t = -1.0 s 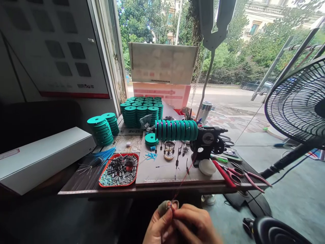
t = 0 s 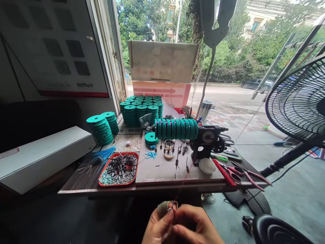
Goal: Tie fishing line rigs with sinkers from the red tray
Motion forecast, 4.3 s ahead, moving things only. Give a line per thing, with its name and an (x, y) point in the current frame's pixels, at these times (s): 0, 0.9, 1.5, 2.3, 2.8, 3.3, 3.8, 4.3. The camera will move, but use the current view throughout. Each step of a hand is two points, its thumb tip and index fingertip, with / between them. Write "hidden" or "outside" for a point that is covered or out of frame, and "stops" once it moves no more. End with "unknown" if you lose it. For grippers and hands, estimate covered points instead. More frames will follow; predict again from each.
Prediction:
thin red fishing line rig: (177, 194) (177, 192) (173, 186) (176, 182) (169, 183) (162, 184) (166, 183) (168, 188)
left hand: (175, 210)/(174, 206) (175, 201)/(173, 206) (170, 196)/(163, 206) (172, 194)/(165, 202) (172, 195)/(168, 206) (163, 190)/(165, 192) (166, 191)/(168, 193) (165, 194)/(165, 195)
right hand: (173, 227)/(172, 224) (175, 212)/(175, 213) (176, 198)/(175, 204) (184, 165)/(199, 176) (132, 166)/(138, 169) (173, 189)/(178, 195) (177, 198)/(179, 200) (175, 204)/(174, 209)

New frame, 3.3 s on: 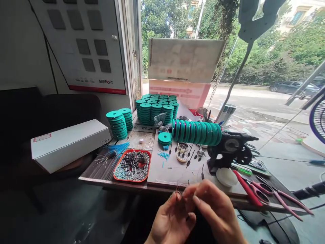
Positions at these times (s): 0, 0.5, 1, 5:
thin red fishing line rig: (178, 188) (181, 187) (182, 192) hidden
right hand: (192, 196)/(196, 203) (193, 205)/(195, 207) (189, 210)/(189, 217) (272, 179)/(269, 177)

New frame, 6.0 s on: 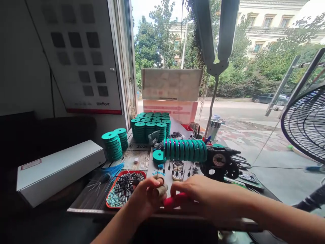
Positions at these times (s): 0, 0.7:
left hand: (159, 186)/(156, 187) (179, 219)/(177, 205)
right hand: (183, 207)/(181, 206) (164, 192)/(177, 202)

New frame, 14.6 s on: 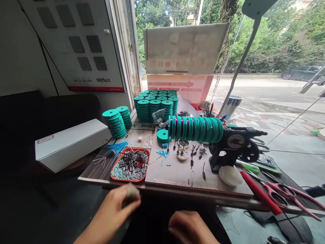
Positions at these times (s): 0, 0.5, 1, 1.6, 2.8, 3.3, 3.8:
small light-blue rig piece: hidden hidden hidden (162, 156) (163, 174) (163, 168) (164, 159)
left hand: (142, 201)/(142, 206) (162, 160)/(162, 163) (160, 156)/(161, 158) (160, 158)/(162, 161) (165, 173)/(158, 167) (162, 169)/(157, 164) (159, 158)/(161, 153)

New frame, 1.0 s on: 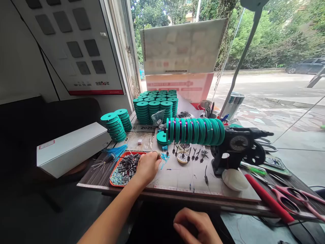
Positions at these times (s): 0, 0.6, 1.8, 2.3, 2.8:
small light-blue rig piece: hidden (161, 160) (162, 181) (162, 174) (163, 163)
left hand: (160, 160)/(160, 162) (159, 162)/(161, 165) (163, 180)/(157, 172) (160, 175)/(155, 169) (158, 162)/(161, 157)
right hand: (173, 222)/(175, 228) (176, 204)/(178, 212) (164, 175)/(166, 181) (165, 172)/(167, 177) (165, 164)/(167, 170)

